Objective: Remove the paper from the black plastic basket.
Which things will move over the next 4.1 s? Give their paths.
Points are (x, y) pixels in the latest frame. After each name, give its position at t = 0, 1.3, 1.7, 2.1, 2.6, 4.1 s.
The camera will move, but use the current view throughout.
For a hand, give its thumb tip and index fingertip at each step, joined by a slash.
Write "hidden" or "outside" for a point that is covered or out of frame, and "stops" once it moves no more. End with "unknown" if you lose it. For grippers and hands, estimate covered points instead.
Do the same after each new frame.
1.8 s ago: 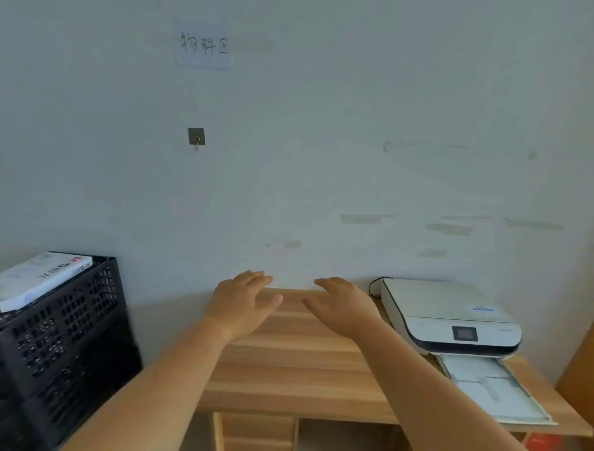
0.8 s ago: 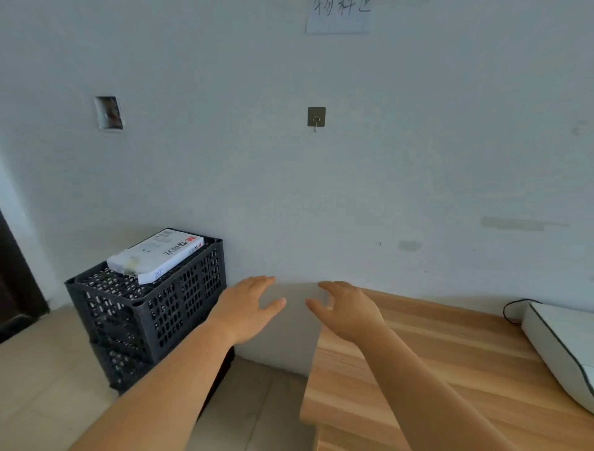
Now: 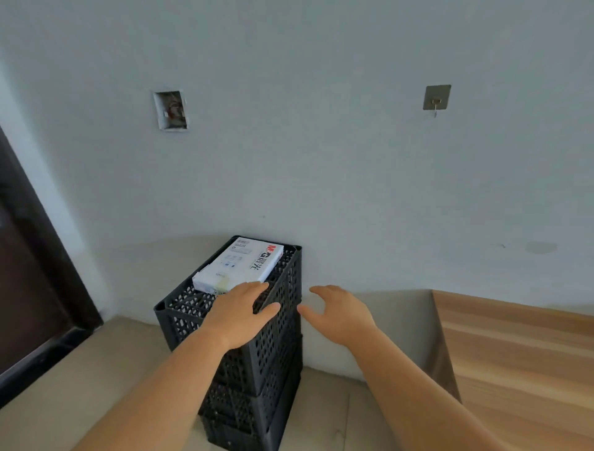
left hand: (278, 301)/(267, 279) (193, 278)/(201, 265) (204, 267)/(210, 259) (215, 268)/(221, 263) (216, 266)/(222, 262) (217, 296)/(228, 273)
right hand: (299, 303)/(311, 284) (209, 280)/(225, 276) (218, 273)/(232, 270) (225, 276)/(234, 276) (221, 282)/(222, 285) (240, 301)/(254, 284)

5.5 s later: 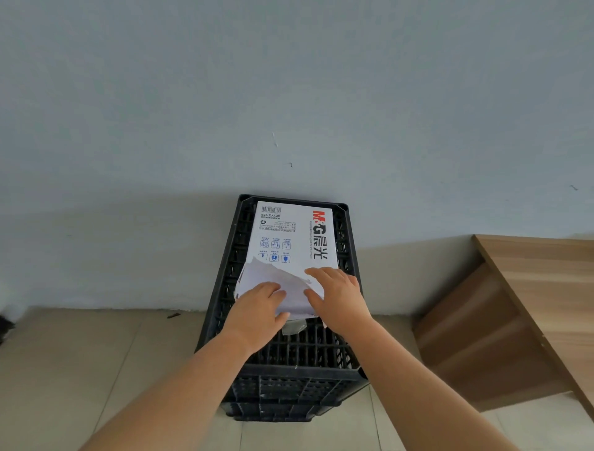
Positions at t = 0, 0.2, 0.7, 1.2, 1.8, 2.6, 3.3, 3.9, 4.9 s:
stack of white paper sheets: (291, 302) (295, 302) (295, 302) (295, 302) (294, 303) (296, 321) (293, 340) (290, 342) (274, 387)
left hand: (289, 306)/(287, 284) (292, 295)/(289, 282) (280, 299)/(281, 291) (280, 295)/(281, 292) (277, 294)/(283, 288) (265, 351)/(274, 344) (279, 359)/(276, 335) (249, 339)/(253, 318) (219, 407)/(225, 370)
right hand: (307, 286)/(307, 266) (307, 287)/(308, 266) (307, 287)/(307, 268) (308, 288)/(307, 270) (307, 288)/(307, 270) (335, 312)/(342, 317) (332, 349)/(333, 340) (330, 344)/(331, 329) (329, 412)/(329, 381)

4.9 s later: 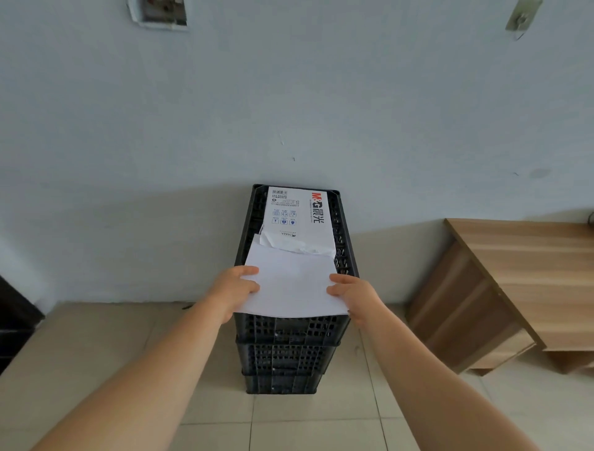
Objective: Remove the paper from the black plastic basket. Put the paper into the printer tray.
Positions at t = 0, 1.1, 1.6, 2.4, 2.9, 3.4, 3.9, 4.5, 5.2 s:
stack of white paper sheets: (291, 277) (377, 248) (492, 232) outside outside outside outside outside outside
left hand: (257, 285)/(259, 269) (331, 276)/(326, 243) (446, 260)/(437, 225) outside outside outside outside outside outside
right hand: (327, 292)/(327, 279) (431, 282)/(428, 255) (544, 266)/(539, 241) outside outside outside outside outside outside

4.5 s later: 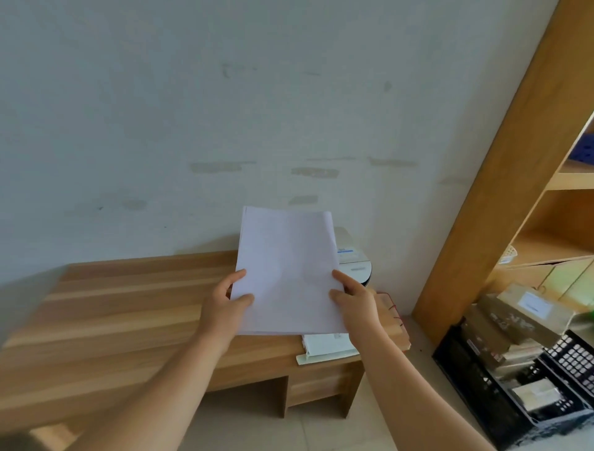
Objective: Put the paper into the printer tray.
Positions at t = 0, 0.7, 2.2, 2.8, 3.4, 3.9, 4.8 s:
stack of white paper sheets: (289, 270) (338, 262) (350, 327) (350, 338) (349, 339) (343, 333) (336, 325)
left hand: (252, 294)/(246, 268) (314, 283)/(305, 265) (332, 342)/(322, 331) (334, 357)/(323, 349) (334, 366)/(325, 354) (329, 358)/(315, 349) (313, 342)/(305, 334)
right hand: (336, 290)/(335, 271) (375, 275)/(371, 261) (382, 329)/(375, 321) (384, 347)/(377, 340) (381, 349)/(375, 342) (378, 344)/(370, 338) (369, 332)/(361, 326)

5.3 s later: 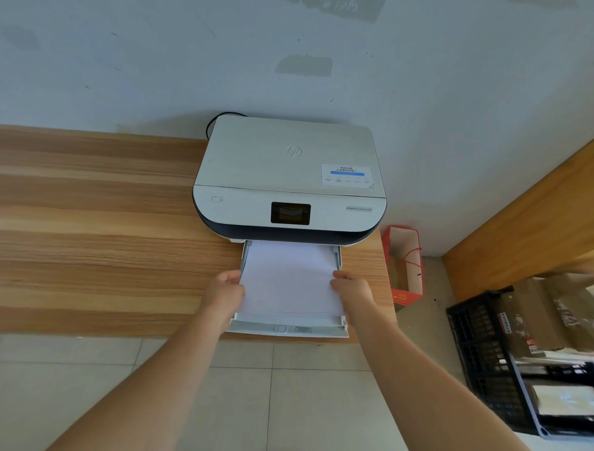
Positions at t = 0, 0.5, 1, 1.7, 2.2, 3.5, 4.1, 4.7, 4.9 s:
left hand: (239, 292)/(240, 272) (245, 294)/(251, 269) (265, 311)/(272, 286) (267, 321)/(276, 293) (263, 320)/(274, 289) (262, 320)/(273, 290) (261, 320)/(274, 289) stops
right hand: (335, 283)/(332, 272) (335, 280)/(336, 266) (312, 302)/(311, 280) (310, 328)/(306, 295) (316, 327)/(307, 292) (307, 320)/(308, 282) (308, 324)/(309, 283) stops

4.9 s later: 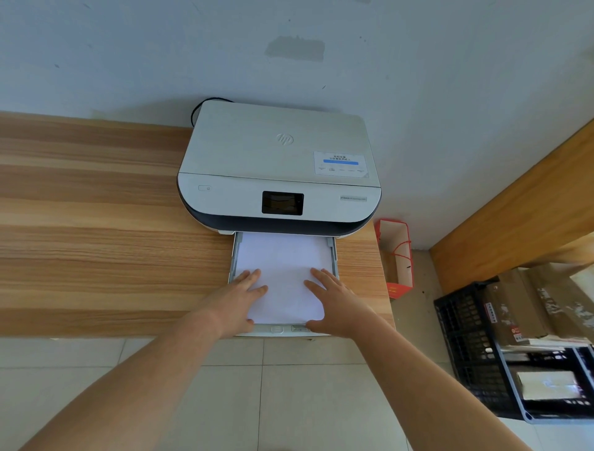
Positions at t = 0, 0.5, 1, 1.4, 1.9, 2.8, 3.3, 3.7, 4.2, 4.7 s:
left hand: (254, 314)/(268, 278) (253, 315)/(266, 279) (255, 285)/(249, 258) (242, 267)/(227, 274) (233, 263)/(231, 272) (231, 264)/(233, 267) (234, 262)/(234, 266) (231, 265)/(233, 267) (230, 267)/(232, 266) (242, 264)/(233, 267)
right hand: (306, 320)/(306, 275) (305, 321)/(302, 275) (319, 273)/(326, 254) (335, 264)/(342, 271) (340, 267)/(337, 272) (337, 263)/(335, 272) (337, 267)/(335, 271) (335, 263)/(334, 273) (340, 272)/(337, 270) (331, 266)/(335, 270)

